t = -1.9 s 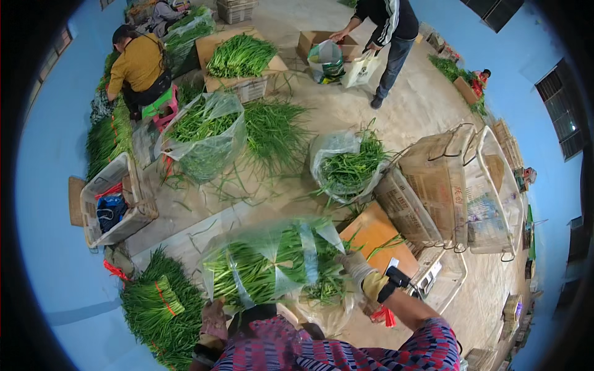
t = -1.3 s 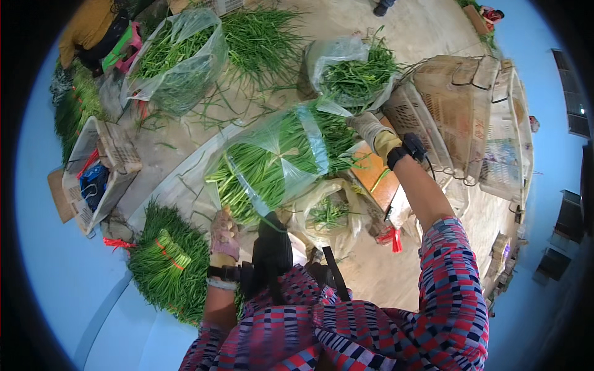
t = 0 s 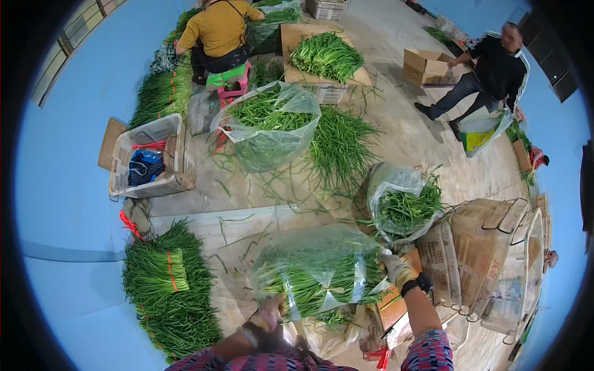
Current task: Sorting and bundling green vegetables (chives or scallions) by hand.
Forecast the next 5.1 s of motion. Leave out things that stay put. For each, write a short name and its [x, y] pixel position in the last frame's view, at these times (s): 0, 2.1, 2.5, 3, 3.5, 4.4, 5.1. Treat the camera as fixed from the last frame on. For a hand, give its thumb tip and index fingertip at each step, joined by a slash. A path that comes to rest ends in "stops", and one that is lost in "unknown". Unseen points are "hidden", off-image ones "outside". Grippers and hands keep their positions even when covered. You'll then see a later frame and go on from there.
large plastic-wrapped bale of green stalks: [320, 274] [322, 264] [319, 262] [336, 248] [335, 239] [329, 247] [338, 243]
wide strip of pale blue tape: [358, 278] [361, 257] [360, 260] [380, 234] [373, 227] [368, 218] [365, 234]
narrow strip of pale blue tape: [290, 297] [292, 273] [289, 279] [321, 268] [323, 272] [327, 282] [329, 282]
left hand: [283, 303]/[281, 307] [267, 280]/[269, 287] [265, 290]/[264, 298] [293, 291]/[294, 291] [328, 259]/[337, 240] [318, 272]/[329, 256] [341, 260]/[357, 251]
right hand: [375, 253]/[375, 261] [381, 258]/[376, 267] [376, 261]/[377, 264] [390, 234]/[392, 243] [394, 234]/[398, 234] [365, 234]/[363, 221] [369, 310]/[380, 306]

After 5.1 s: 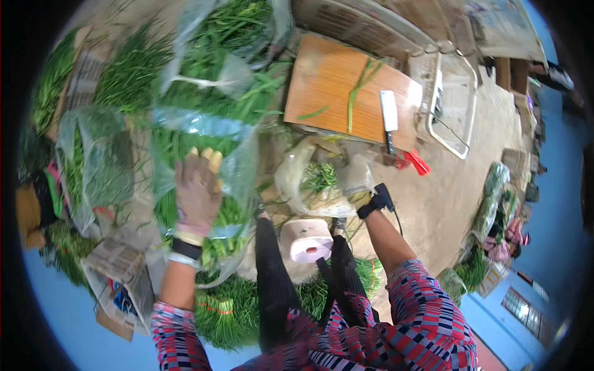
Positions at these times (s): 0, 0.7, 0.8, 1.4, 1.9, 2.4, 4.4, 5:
large plastic-wrapped bale of green stalks: [206, 158] [216, 171] [216, 171] [216, 171] [216, 167] [210, 167] stops
cleaver with black handle: [389, 119] [394, 118] [397, 143] [268, 160] [280, 185] [262, 185] [414, 133] [415, 138]
wide strip of pale blue tape: [200, 123] [230, 131] [234, 131] [180, 121] [205, 120] stops
narrow strip of pale blue tape: [223, 232] [223, 232] [223, 232] [223, 232] [223, 232] [223, 232] [179, 280] [172, 270]
left hand: [219, 179]/[218, 149] [225, 130]/[225, 117] [225, 133]/[222, 122] [226, 138]/[223, 129] [213, 182]/[215, 162] [218, 172]/[217, 169] [178, 283]/[183, 285] [163, 289]/[167, 288]
right hand: [337, 159]/[343, 141] [392, 140]/[399, 134] [387, 146]/[393, 142] [269, 190]/[269, 184] [284, 215]/[284, 212] [269, 213]/[273, 206] [404, 148]/[408, 145] [374, 137]/[379, 124]

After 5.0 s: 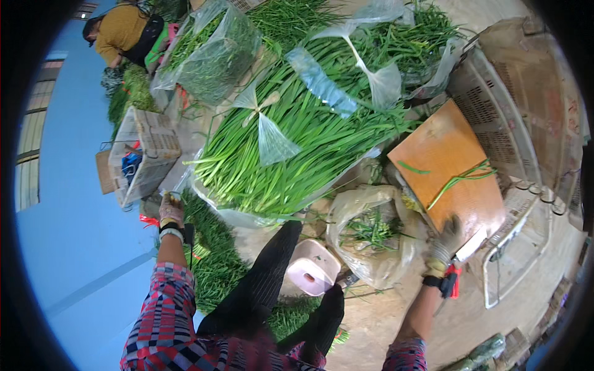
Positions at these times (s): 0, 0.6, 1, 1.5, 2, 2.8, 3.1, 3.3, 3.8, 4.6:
large plastic-wrapped bale of green stalks: [292, 134] [292, 134] [292, 134] [290, 130] [368, 113] [324, 144] [268, 127] [262, 130] [302, 146] [313, 135]
wide strip of pale blue tape: [321, 83] [312, 65] outside [269, 37] hidden hidden hidden hidden hidden hidden
narrow strip of pale blue tape: [178, 185] [168, 176] [214, 122] [211, 129] [232, 100] hidden hidden hidden hidden hidden
left hand: [157, 192]/[161, 195] [169, 176]/[172, 176] [233, 132]/[232, 133] [237, 140]/[238, 140] [235, 136]/[235, 134] [251, 218]/[246, 213] [242, 231]/[233, 225] [229, 227]/[226, 226] [245, 235]/[246, 229] [240, 104]/[258, 81]
right hand: [435, 220]/[446, 213] [343, 63]/[353, 64] outside outside [336, 37]/[336, 28] [231, 132]/[228, 111] [312, 109]/[318, 71] [342, 63]/[359, 29] [381, 38]/[382, 43] [393, 39]/[409, 30]

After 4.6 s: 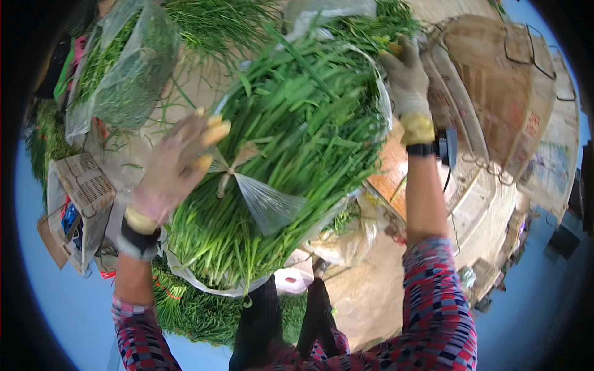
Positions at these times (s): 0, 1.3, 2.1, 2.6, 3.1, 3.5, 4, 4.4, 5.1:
large plastic-wrapped bale of green stalks: [283, 158] [269, 171] stops
bunch of green stalks: hidden hidden [309, 192] [324, 206] [333, 206] [291, 198] [288, 190] [304, 196] [291, 202]
left hand: [205, 160]/[224, 124] [263, 258]/[226, 234] [224, 236]/[208, 205] [232, 257]/[215, 214] [197, 246]/[154, 215] [200, 230]/[173, 189] [201, 234]/[180, 195] [260, 248]/[240, 241] [208, 241]/[173, 205]
right hand: [384, 50]/[399, 39] [269, 244]/[283, 227] [275, 227]/[285, 221] [288, 244]/[290, 235] [304, 248]/[307, 241] [246, 231]/[267, 224] [250, 238]/[274, 219] [277, 242]/[280, 236] [274, 249]/[276, 239]

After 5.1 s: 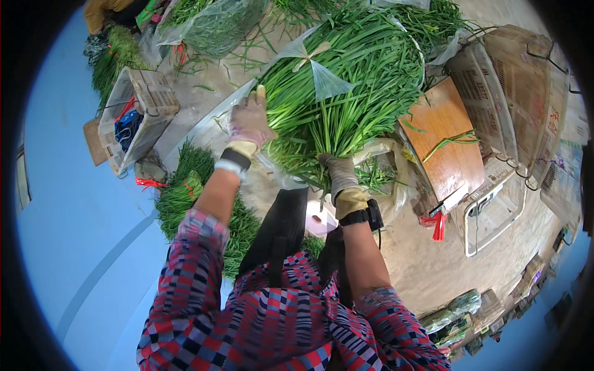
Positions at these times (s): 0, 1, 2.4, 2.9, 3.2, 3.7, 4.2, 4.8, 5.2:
bunch of green stalks: [345, 121] [367, 140] [367, 138] [374, 154] [400, 193] [436, 255] [489, 245] [452, 143] [446, 150]
left hand: [273, 128]/[258, 92] [287, 154]/[286, 143] [336, 199]/[330, 184] [307, 157]/[309, 153] [320, 170]/[317, 168] [423, 267]/[427, 265] [482, 263]/[484, 252] [435, 135]/[432, 127] [418, 142]/[419, 133]
right hand: [321, 153]/[324, 150] [361, 179]/[358, 179] [344, 180]/[340, 176] [372, 189]/[368, 185] [395, 233]/[391, 221] [402, 299]/[411, 281] [448, 280]/[453, 271] [426, 160]/[440, 161] [393, 233]/[391, 231]

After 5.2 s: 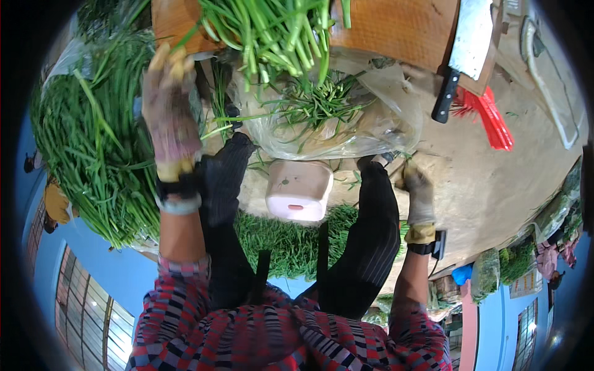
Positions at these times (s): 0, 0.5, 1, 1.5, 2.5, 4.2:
cleaver with black handle: [467, 48] [467, 48] [467, 48] [478, 48] [494, 33] hidden
bunch of green stalks: [274, 28] [274, 28] [274, 28] [274, 28] outside [199, 9]
small pink plastic stool: [299, 190] [301, 190] [324, 164] [321, 169] [311, 188] hidden
left hand: [167, 68]/[171, 46] [284, 179]/[275, 174] [306, 142]/[304, 140] [265, 86]/[265, 59] outside unknown
right hand: [404, 170]/[401, 167] [401, 198]/[395, 192] [399, 189]/[398, 185] [455, 61]/[463, 35] outside unknown

